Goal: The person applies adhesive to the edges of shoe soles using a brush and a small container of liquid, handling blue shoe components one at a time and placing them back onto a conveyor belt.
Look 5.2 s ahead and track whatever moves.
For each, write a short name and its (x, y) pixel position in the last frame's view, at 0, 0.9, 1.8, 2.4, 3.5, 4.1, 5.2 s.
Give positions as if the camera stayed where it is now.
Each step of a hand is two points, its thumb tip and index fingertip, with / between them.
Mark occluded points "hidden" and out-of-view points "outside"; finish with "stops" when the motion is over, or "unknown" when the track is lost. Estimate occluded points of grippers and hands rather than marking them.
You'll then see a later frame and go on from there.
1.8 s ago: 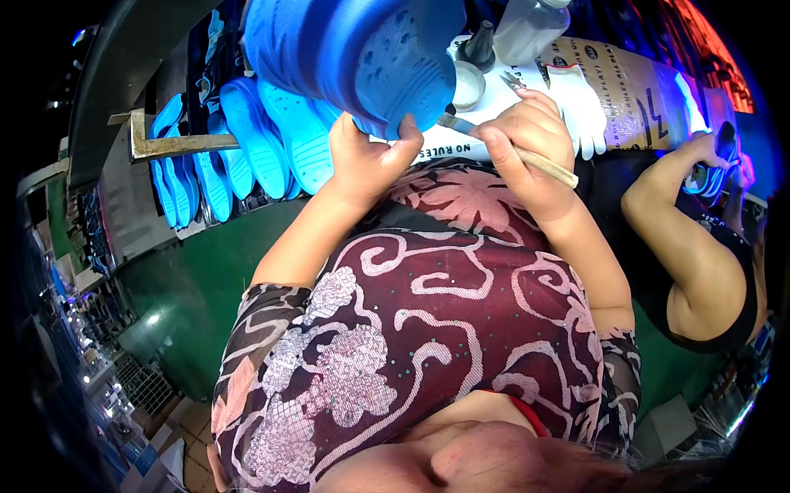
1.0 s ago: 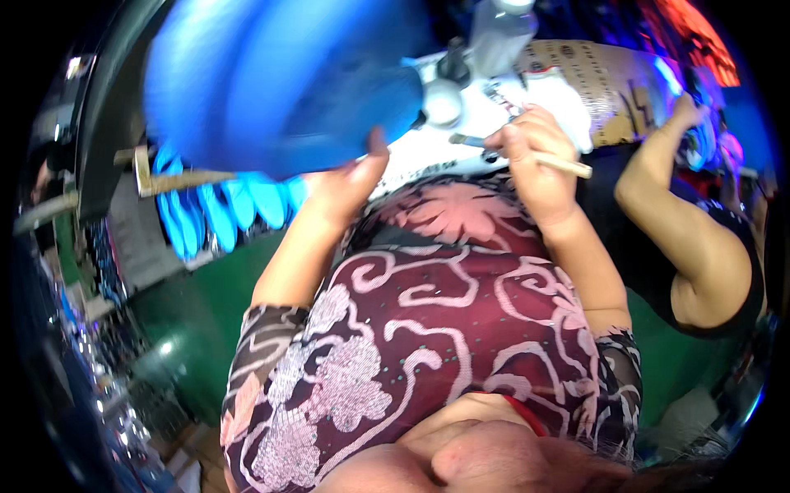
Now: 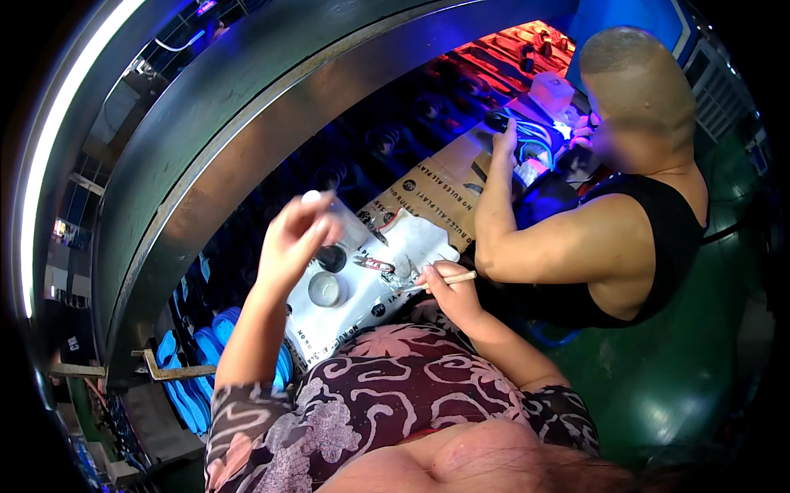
wooden-handled glue brush: (441, 281) (384, 282) (376, 267) (355, 318) (355, 322) (356, 325) (426, 297)
blue shoe sole: (235, 330) (261, 359) (251, 332) (252, 310) (256, 340) (278, 350) hidden
left hand: (327, 224)/(329, 199) (261, 380)/(254, 376) (292, 352)/(279, 338) (310, 330)/(285, 312) (313, 332)/(301, 318) (310, 334)/(298, 319) outside/(379, 1)
right hand: (425, 269)/(422, 282) (368, 273)/(373, 283) (368, 252)/(366, 264) (337, 315)/(347, 319) (332, 321)/(345, 320) (326, 325)/(340, 324) (411, 282)/(413, 295)

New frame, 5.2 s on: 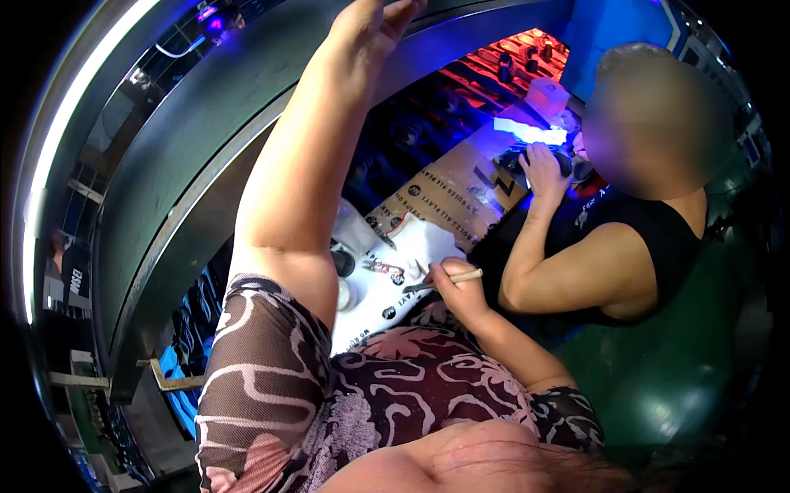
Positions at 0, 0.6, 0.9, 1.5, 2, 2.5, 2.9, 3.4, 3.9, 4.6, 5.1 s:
wooden-handled glue brush: (444, 281) (407, 283) (380, 292) (383, 292) (354, 322) (360, 317) (354, 321) (350, 329) hidden hidden (412, 301)
blue shoe sole: (255, 361) (255, 361) (255, 361) (225, 376) (250, 317) (254, 314) (256, 317) (260, 318) (321, 315) (336, 264) hidden
left hand: outside/(418, 10) (238, 372)/(227, 359) (258, 397)/(242, 389) (255, 386)/(259, 378) (303, 340)/(288, 327) (309, 339)/(289, 319) (311, 342)/(291, 327) (313, 337)/(289, 327) (320, 335)/(297, 316) (301, 300)/(328, 255) (348, 145)/(363, 124)
right hand: (431, 268)/(431, 280) (391, 276)/(392, 291) (367, 286)/(370, 299) (370, 276)/(375, 291) (334, 313)/(343, 322) (336, 315)/(348, 320) (332, 320)/(346, 320) (328, 327)/(343, 327) (328, 324)/(342, 325) (390, 290)/(395, 302) (397, 288)/(396, 301)

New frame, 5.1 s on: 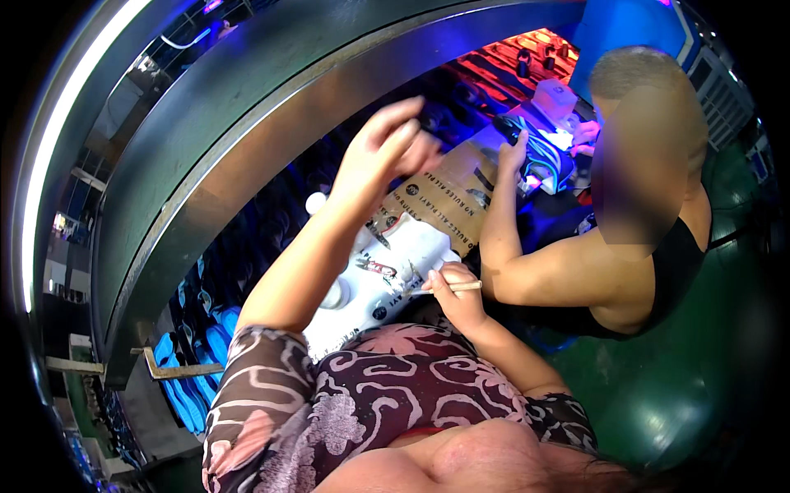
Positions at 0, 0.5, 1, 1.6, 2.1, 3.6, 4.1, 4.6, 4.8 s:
wooden-handled glue brush: (447, 287) (421, 283) (370, 275) (378, 270) (378, 303) (364, 326) (368, 321) (379, 332) (401, 306)
blue shoe sole: (280, 345) (280, 345) (280, 345) (256, 344) (244, 309) (261, 315) (293, 319) (304, 319) (216, 306)
left hand: (406, 123)/(413, 106) (260, 363)/(245, 350) (277, 369)/(271, 370) (265, 367)/(274, 357) (307, 331)/(289, 315) (322, 333)/(300, 320) (327, 331)/(311, 317) (326, 335)/(311, 318) (291, 336)/(264, 308)
right hand: (433, 273)/(430, 287) (409, 269)/(410, 286) (357, 275)/(362, 274) (362, 263)/(365, 269) (361, 290)/(362, 302) (340, 327)/(354, 326) (335, 323)/(353, 324) (347, 329)/(360, 330) (378, 300)/(386, 308)

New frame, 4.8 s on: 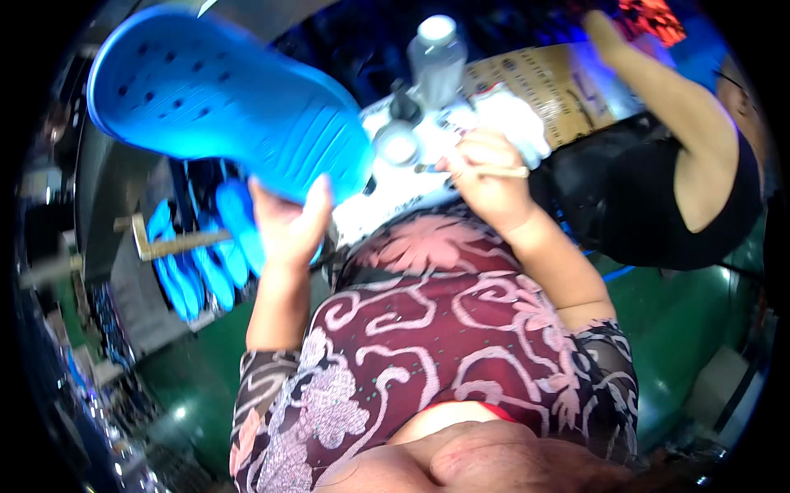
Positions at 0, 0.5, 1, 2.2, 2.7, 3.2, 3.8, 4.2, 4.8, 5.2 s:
wooden-handled glue brush: (472, 170) (485, 174) (465, 176) (446, 155) (412, 174) (415, 177) (411, 181) (418, 185) (437, 170) (463, 175)
blue shoe sole: (241, 222) (241, 222) (241, 222) (215, 212) (264, 126) (282, 132) (271, 140) (317, 151) (212, 127) (445, 70)
right hand: (446, 155)/(452, 168) (464, 156)/(474, 174) (451, 158)/(451, 172) (429, 132)/(427, 154) (384, 156)/(391, 172) (381, 164)/(397, 173) (375, 176)/(393, 180) (370, 171)/(390, 181) (407, 152)/(418, 169) (466, 148)/(465, 165)

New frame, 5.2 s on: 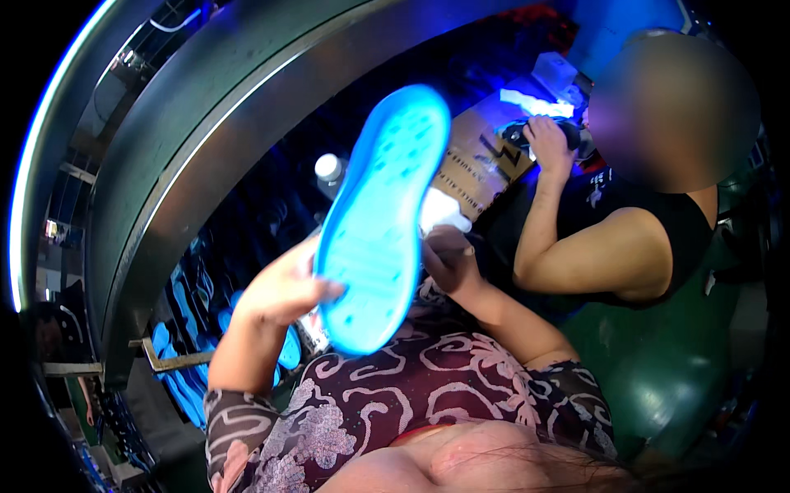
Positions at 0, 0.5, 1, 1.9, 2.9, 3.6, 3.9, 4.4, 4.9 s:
wooden-handled glue brush: (423, 264) (445, 260) (418, 258) (412, 261) (378, 288) (374, 297) (377, 292) (377, 293) (434, 254)
blue shoe sole: (268, 328) (268, 328) (268, 328) (269, 321) (254, 293) (255, 292) (252, 300) (253, 311) (271, 270)
left hand: (346, 273)/(360, 223) (414, 53)/(421, 44) (266, 356)/(247, 345) (282, 332)/(284, 327) (319, 300)/(302, 284) (323, 301)/(306, 286) (324, 300)/(310, 285) (322, 296)/(313, 285) (290, 329)/(287, 270)
right hand: (419, 244)/(423, 256) (430, 247)/(430, 259) (403, 244)/(404, 264) (397, 244)/(398, 263) (354, 281)/(365, 289) (348, 296)/(363, 295) (351, 293)/(364, 293) (354, 286)/(365, 291) (421, 239)/(420, 257)

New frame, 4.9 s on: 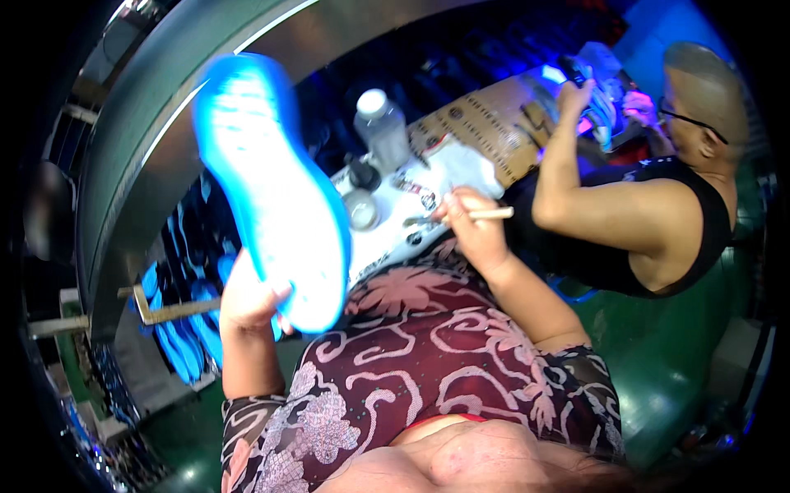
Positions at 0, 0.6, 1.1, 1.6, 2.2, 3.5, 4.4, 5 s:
wooden-handled glue brush: (459, 217) (508, 218) (443, 213) (401, 201) (383, 197) (396, 209) (373, 246) (376, 258)
blue shoe sole: (226, 294) (226, 294) (226, 294) (226, 294) (240, 292) (223, 259) (256, 251) (295, 244)
left hand: (289, 278)/(296, 211) outside (261, 319)/(242, 310) (259, 318)/(255, 319) (257, 311)/(261, 306) (296, 265)/(273, 249) (313, 267)/(293, 254) (325, 263)/(302, 245)
right hand: (448, 198)/(442, 217) (499, 198)/(488, 215) (434, 194)/(428, 214) (385, 190)/(389, 201) (363, 198)/(371, 199) (378, 199)/(375, 211) (349, 242)/(359, 243) (342, 254)/(355, 255)

